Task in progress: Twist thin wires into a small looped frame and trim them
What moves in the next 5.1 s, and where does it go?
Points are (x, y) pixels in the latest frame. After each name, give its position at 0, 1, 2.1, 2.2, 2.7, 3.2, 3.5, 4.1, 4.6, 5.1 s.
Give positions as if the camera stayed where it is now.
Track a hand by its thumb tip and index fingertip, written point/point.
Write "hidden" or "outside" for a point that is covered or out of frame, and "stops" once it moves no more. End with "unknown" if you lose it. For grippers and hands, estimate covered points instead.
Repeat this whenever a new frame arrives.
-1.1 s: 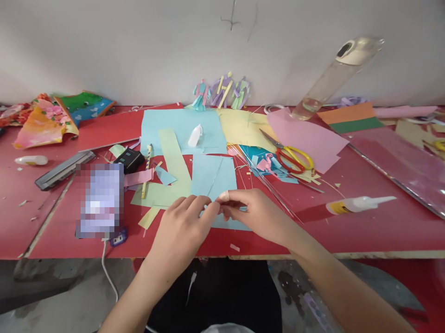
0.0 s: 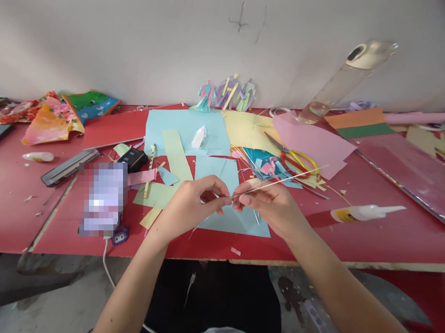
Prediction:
thin white wires twisted together: (232, 198) (235, 184) (229, 183) (229, 182) (228, 189) (234, 193) (233, 184) (233, 195) (234, 190) (236, 195)
left hand: (231, 201)/(226, 202) (233, 182)/(232, 182) (222, 186)/(224, 187) (220, 184)/(224, 189) (230, 191)/(223, 188) (233, 194)/(227, 192) (227, 186)/(226, 188) (232, 198)/(224, 195) (233, 191)/(226, 190) (233, 194)/(226, 194)
right hand: (239, 197)/(236, 195) (241, 180)/(241, 184) (231, 182)/(233, 189) (231, 180)/(235, 188) (232, 187)/(231, 183) (236, 189)/(243, 193) (236, 178)/(242, 186) (237, 196)/(241, 197) (238, 187)/(238, 183) (241, 191)/(243, 193)

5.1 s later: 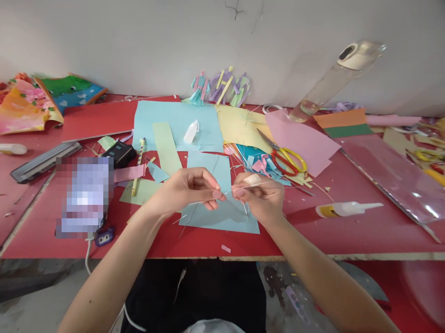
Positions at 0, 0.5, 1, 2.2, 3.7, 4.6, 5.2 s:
left hand: (224, 193)/(217, 193) (224, 195)/(216, 193) (228, 197)/(219, 196) (220, 187)/(215, 186) (216, 187)/(210, 186) (215, 197)/(212, 195) (216, 197)/(211, 195)
right hand: (232, 190)/(234, 192) (230, 190)/(230, 188) (235, 189)/(240, 193) (241, 181)/(239, 180) (233, 197)/(225, 193) (236, 201)/(221, 197) (228, 195)/(230, 200)

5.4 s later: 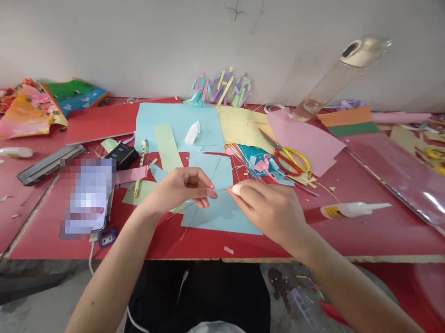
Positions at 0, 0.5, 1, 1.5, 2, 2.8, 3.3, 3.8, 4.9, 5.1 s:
thin white wires twisted together: (222, 190) (223, 189) (221, 192) (224, 193) (226, 193) (226, 212) (230, 198) (226, 193) stops
left hand: (215, 192)/(211, 190) (215, 191)/(213, 189) (218, 193)/(216, 192) (221, 197)/(216, 195) (218, 193)/(213, 191) (227, 213)/(219, 207) (228, 200)/(221, 198) (228, 193)/(221, 191) (223, 187)/(218, 186) (225, 190)/(220, 188)
right hand: (236, 189)/(239, 200) (233, 192)/(225, 188) (226, 189)/(222, 190) (231, 187)/(227, 190) (250, 195)/(248, 195) (232, 213)/(232, 211) (233, 196)/(236, 198) (227, 195)/(232, 187) (242, 187)/(242, 191) (238, 189)/(237, 193)

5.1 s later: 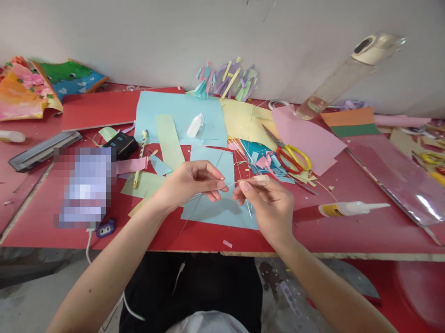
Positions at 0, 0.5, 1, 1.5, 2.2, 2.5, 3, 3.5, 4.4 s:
thin white wires twisted together: (232, 185) (231, 186) (231, 187) (231, 185) (231, 196) (231, 205) (234, 205) (231, 185) (229, 187)
left hand: (228, 184)/(222, 181) (228, 184)/(223, 182) (230, 187)/(225, 184) (232, 184)/(225, 182) (233, 197)/(225, 193) (233, 204)/(227, 200) (238, 205)/(230, 201) (228, 183)/(228, 183) (216, 188)/(225, 192)
right hand: (241, 183)/(240, 187) (238, 184)/(237, 189) (236, 186)/(238, 192) (237, 189)/(234, 185) (236, 196)/(231, 199) (246, 220)/(232, 208) (242, 222)/(239, 208) (234, 183)/(239, 190) (234, 177)/(229, 182)

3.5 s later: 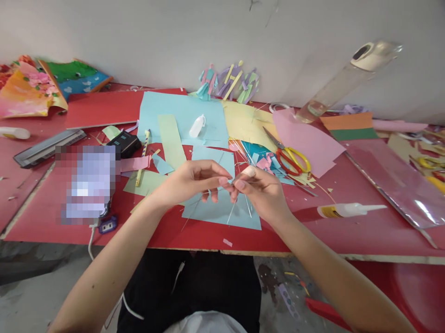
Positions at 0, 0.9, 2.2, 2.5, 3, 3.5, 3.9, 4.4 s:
left hand: (229, 182)/(229, 182) (217, 186)/(226, 190) (216, 190)/(228, 190) (228, 214)/(225, 184) (218, 189)/(216, 166) (227, 182)/(228, 182) (226, 182)/(227, 187) (219, 180)/(223, 186)
right hand: (235, 182)/(240, 189) (235, 175)/(230, 181) (240, 178)/(242, 190) (246, 172)/(245, 186) (241, 173)/(241, 185) (236, 179)/(233, 185) (233, 182)/(231, 185) (230, 189)/(231, 178)

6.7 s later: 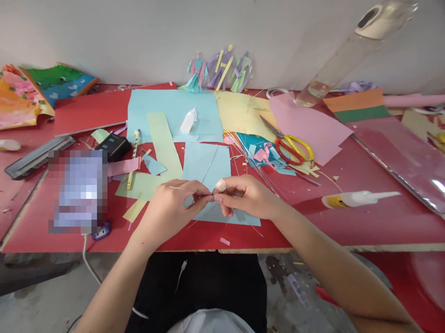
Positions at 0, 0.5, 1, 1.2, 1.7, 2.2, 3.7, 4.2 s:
thin white wires twisted together: (213, 195) (213, 195) (213, 196) (213, 198) (213, 199) (218, 200) (218, 206) (214, 205)
left hand: (210, 197)/(209, 198) (206, 195)/(206, 197) (205, 196)/(208, 200) (205, 197)/(208, 200) (205, 197)/(211, 201) (205, 203)/(214, 207) (209, 208)/(212, 212) (209, 210)/(222, 224)
right hand: (213, 198)/(220, 205) (224, 201)/(215, 202) (218, 198)/(216, 207) (220, 193)/(218, 205) (213, 200)/(220, 208) (217, 201)/(224, 208) (218, 202)/(226, 210) (215, 205)/(224, 215)

